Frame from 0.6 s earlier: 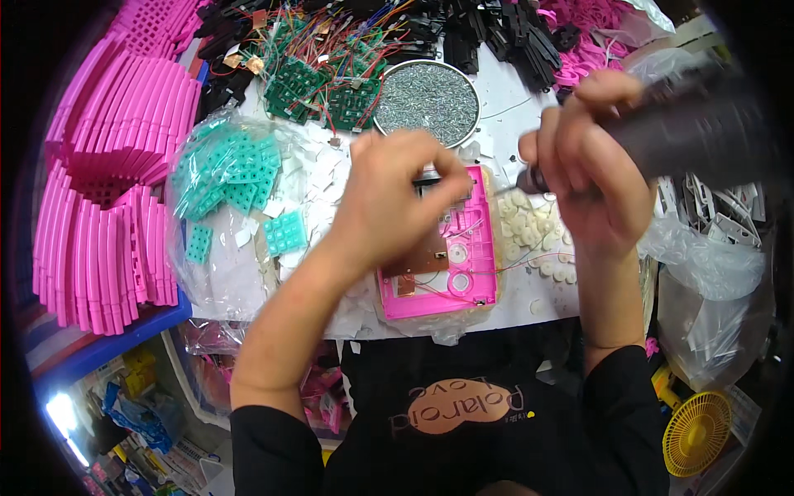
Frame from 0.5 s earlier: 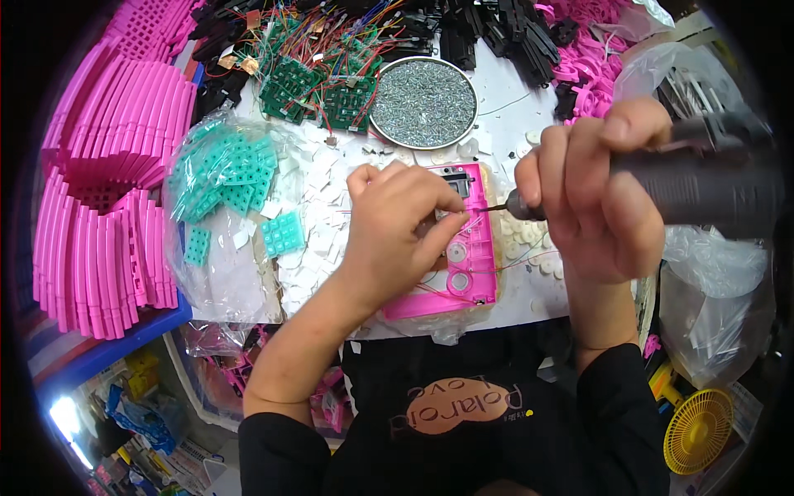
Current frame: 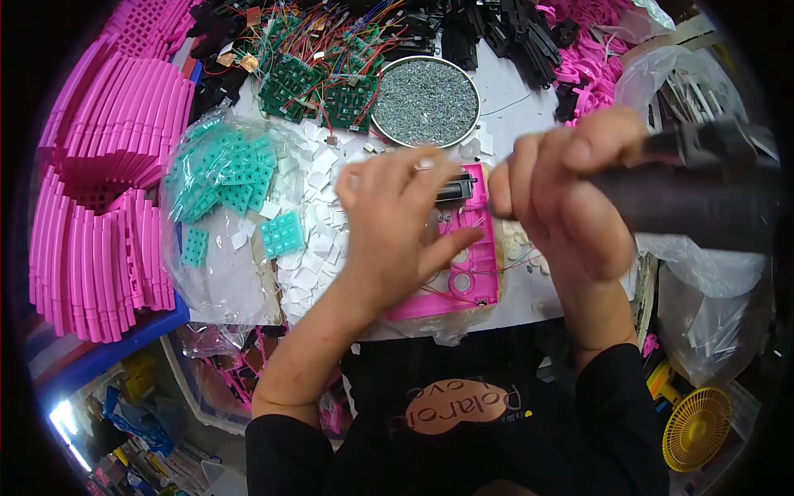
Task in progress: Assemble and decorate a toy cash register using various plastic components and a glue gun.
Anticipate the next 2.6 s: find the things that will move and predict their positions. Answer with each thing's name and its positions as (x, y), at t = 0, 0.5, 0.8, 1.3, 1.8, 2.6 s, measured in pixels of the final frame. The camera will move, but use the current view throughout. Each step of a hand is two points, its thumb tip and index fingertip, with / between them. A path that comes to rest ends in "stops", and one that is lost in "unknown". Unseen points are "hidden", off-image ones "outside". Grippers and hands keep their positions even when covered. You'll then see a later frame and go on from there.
dark electric screwdriver: (676, 198) (583, 102) (552, 29) (634, 47) (684, 69) (649, 86)
round pink plastic ring piece: hidden hidden (570, 170) (508, 212) (459, 247) (448, 255)
left hand: (458, 212)/(453, 189) (442, 208)/(436, 181) (420, 213)/(419, 177) (270, 421)/(257, 384) (450, 313)/(457, 263) (259, 237)/(256, 230)
right hand: (569, 189)/(574, 123) (451, 135)/(473, 124) (528, 98)/(486, 21) (523, 197)/(521, 188) (467, 240)/(471, 228) (580, 74)/(564, 33)

